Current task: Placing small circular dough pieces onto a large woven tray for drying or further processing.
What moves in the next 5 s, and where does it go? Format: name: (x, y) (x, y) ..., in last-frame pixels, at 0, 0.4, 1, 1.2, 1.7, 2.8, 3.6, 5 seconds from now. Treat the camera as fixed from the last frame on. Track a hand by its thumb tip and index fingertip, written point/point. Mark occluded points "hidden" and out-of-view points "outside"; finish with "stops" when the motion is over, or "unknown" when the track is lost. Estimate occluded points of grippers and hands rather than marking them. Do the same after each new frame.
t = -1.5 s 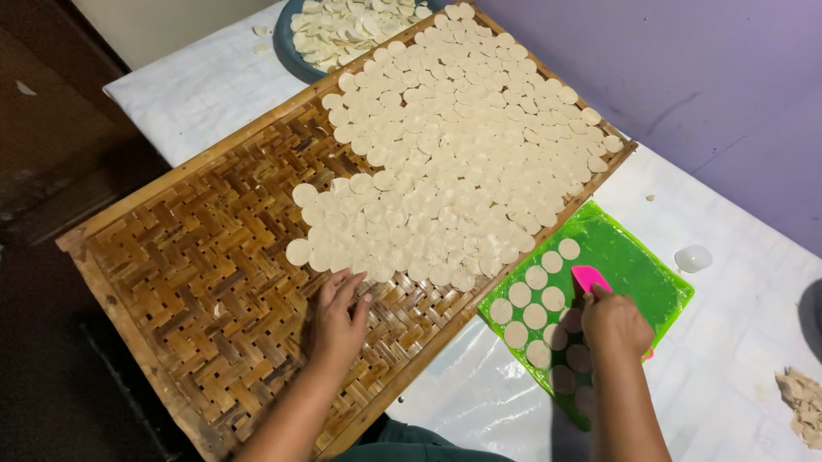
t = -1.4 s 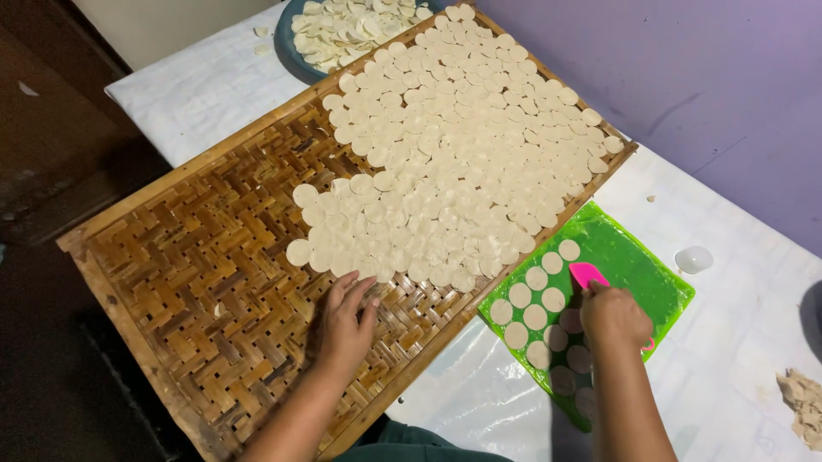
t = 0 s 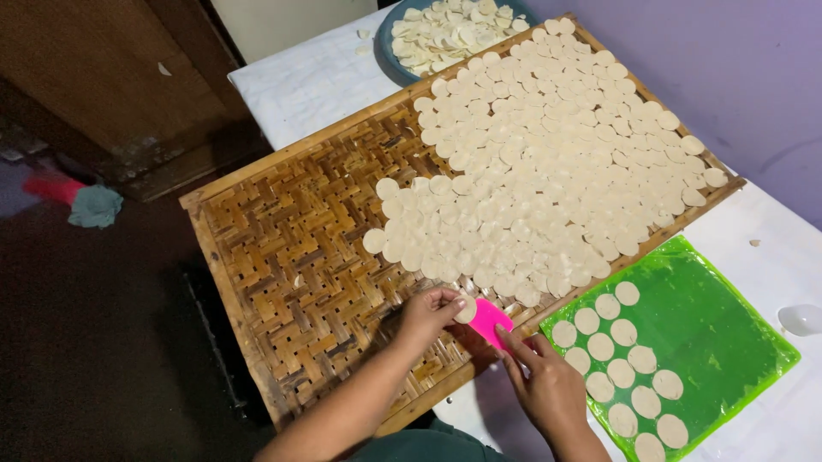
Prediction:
pink plastic spatula: (491, 321) (507, 330) (522, 342) (518, 345) (583, 337) (643, 314) (504, 335) (630, 345)
round dough piece: (465, 308) (434, 276) (383, 223) stops
round dough piece: (627, 293) (627, 293) (627, 293) (627, 293) (627, 293) (632, 295) (479, 325) (440, 292)
left hand: (462, 303)/(463, 300) (402, 258)/(401, 254) (374, 222)/(374, 217) (372, 227)/(367, 210) (479, 331)/(476, 291) (486, 352)/(484, 314) (471, 316)/(471, 312) (473, 342)/(482, 332)
right hand: (504, 358)/(496, 328) (520, 366)/(518, 339) (535, 378)/(534, 348) (534, 380)/(532, 352) (583, 369)/(591, 353) (638, 338)/(643, 328) (514, 370)/(510, 343) (635, 371)/(639, 356)

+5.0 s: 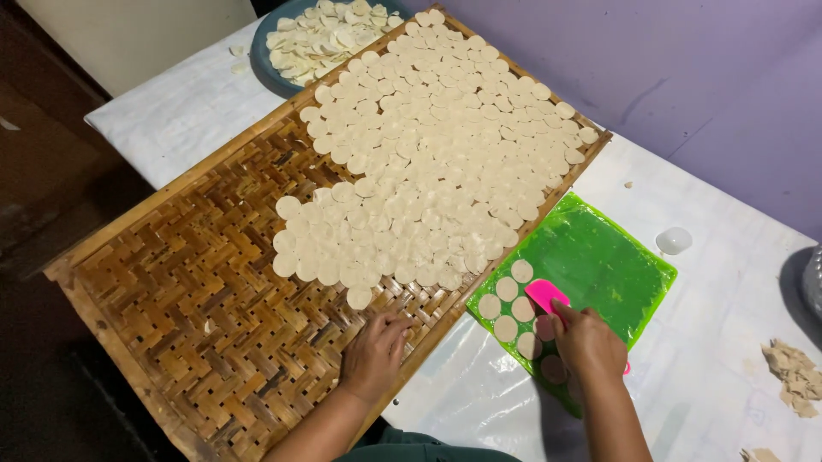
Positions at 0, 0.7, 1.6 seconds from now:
pink plastic spatula: (546, 295) (539, 286) (436, 322)
round dough piece: (521, 271) (519, 271) (411, 318)
left hand: (404, 335)/(412, 323) (400, 336)/(410, 326) (404, 311)/(406, 308)
right hand: (555, 318)/(556, 303) (544, 309)/(548, 301) (455, 351)/(442, 326)

